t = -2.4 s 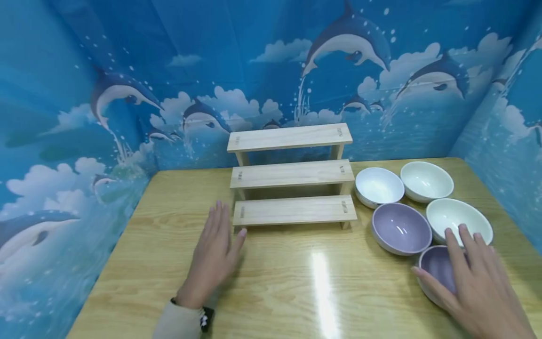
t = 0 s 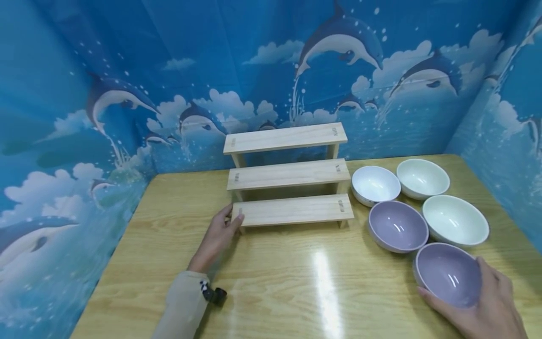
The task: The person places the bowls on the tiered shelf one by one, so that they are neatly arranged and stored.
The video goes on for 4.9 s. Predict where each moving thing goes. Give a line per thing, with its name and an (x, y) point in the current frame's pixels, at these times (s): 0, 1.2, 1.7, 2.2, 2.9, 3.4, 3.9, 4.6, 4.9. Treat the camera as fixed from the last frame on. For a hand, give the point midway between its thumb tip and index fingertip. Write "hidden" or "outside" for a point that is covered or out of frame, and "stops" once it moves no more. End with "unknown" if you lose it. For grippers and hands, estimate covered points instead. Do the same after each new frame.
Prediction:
purple bowl: (447, 276) (421, 277) (384, 266) (349, 252) (311, 231) (286, 204) (264, 181) (250, 149) (251, 139)
right hand: (453, 274) (423, 276) (381, 264) (345, 251) (309, 228) (285, 204) (266, 180) (252, 149) (252, 138)

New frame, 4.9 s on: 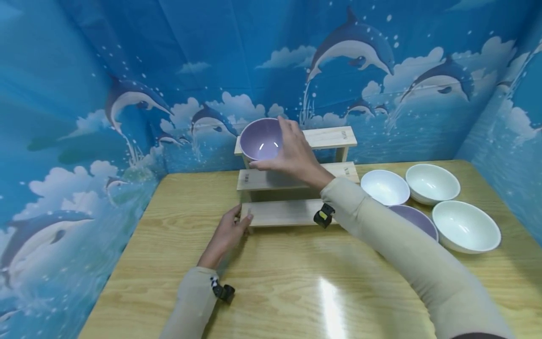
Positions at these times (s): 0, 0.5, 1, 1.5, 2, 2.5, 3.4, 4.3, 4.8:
purple bowl: (263, 140) (260, 135) (260, 131) stops
right hand: (264, 140) (263, 131) (264, 126) (264, 124) unknown

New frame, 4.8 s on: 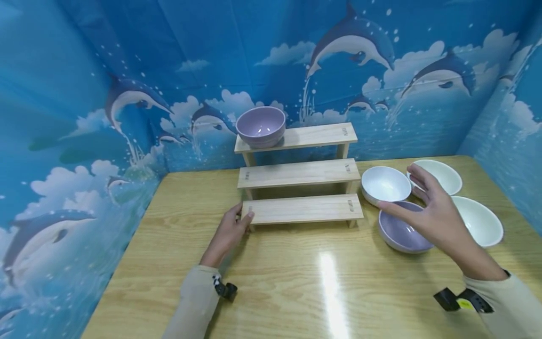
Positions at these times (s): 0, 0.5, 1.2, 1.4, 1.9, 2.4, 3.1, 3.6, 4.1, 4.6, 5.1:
large pale green-white bowl: (473, 221) (473, 221) (473, 221) (473, 221) (473, 221) (466, 221) (467, 221) (472, 221) (480, 218) (475, 213) (455, 207)
right hand: (399, 180) (435, 188) (478, 203) (479, 209) (464, 224) (461, 225) (461, 224) (463, 225) (480, 220) (476, 213) (453, 207)

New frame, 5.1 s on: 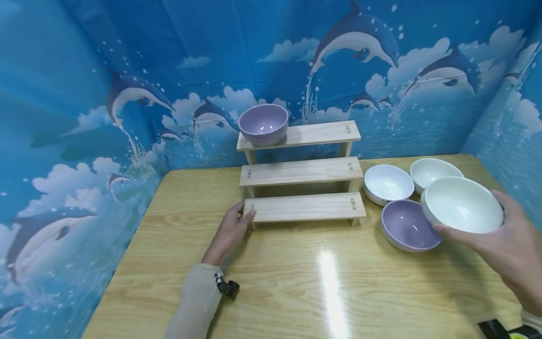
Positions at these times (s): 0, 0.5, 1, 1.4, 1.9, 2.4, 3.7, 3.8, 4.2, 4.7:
large pale green-white bowl: (462, 206) (437, 201) (415, 190) (396, 178) (377, 163) (359, 150) (343, 125) (342, 124) (340, 120) (337, 117)
right hand: (457, 206) (439, 201) (417, 189) (399, 178) (380, 161) (363, 148) (342, 123) (341, 121) (339, 118) (341, 113)

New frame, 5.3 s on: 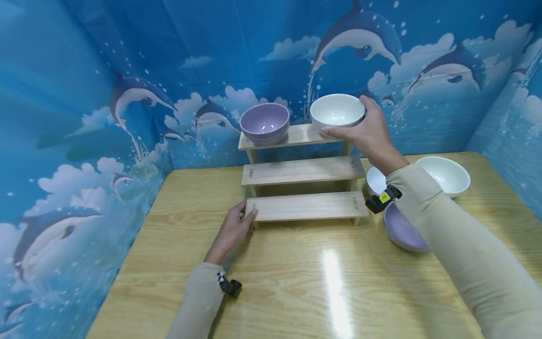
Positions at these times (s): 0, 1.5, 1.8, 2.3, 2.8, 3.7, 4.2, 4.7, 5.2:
purple bowl: (405, 229) (405, 229) (405, 229) (405, 229) (405, 229) (415, 225) (415, 226) (417, 226) (424, 225)
right hand: (343, 110) (370, 122) (386, 138) (408, 173) (422, 199) (418, 221) (419, 223) (419, 224) (425, 223)

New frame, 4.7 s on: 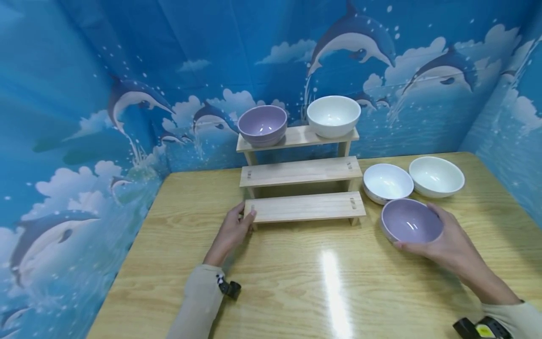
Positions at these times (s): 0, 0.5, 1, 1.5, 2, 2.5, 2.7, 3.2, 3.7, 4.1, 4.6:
purple bowl: (412, 223) (418, 223) (411, 217) (384, 208) (354, 204) (326, 201) (320, 200) (301, 196) (283, 191) (275, 186) (271, 179)
right hand: (415, 223) (420, 222) (411, 216) (387, 207) (357, 203) (330, 201) (322, 200) (303, 196) (287, 192) (278, 186) (274, 178)

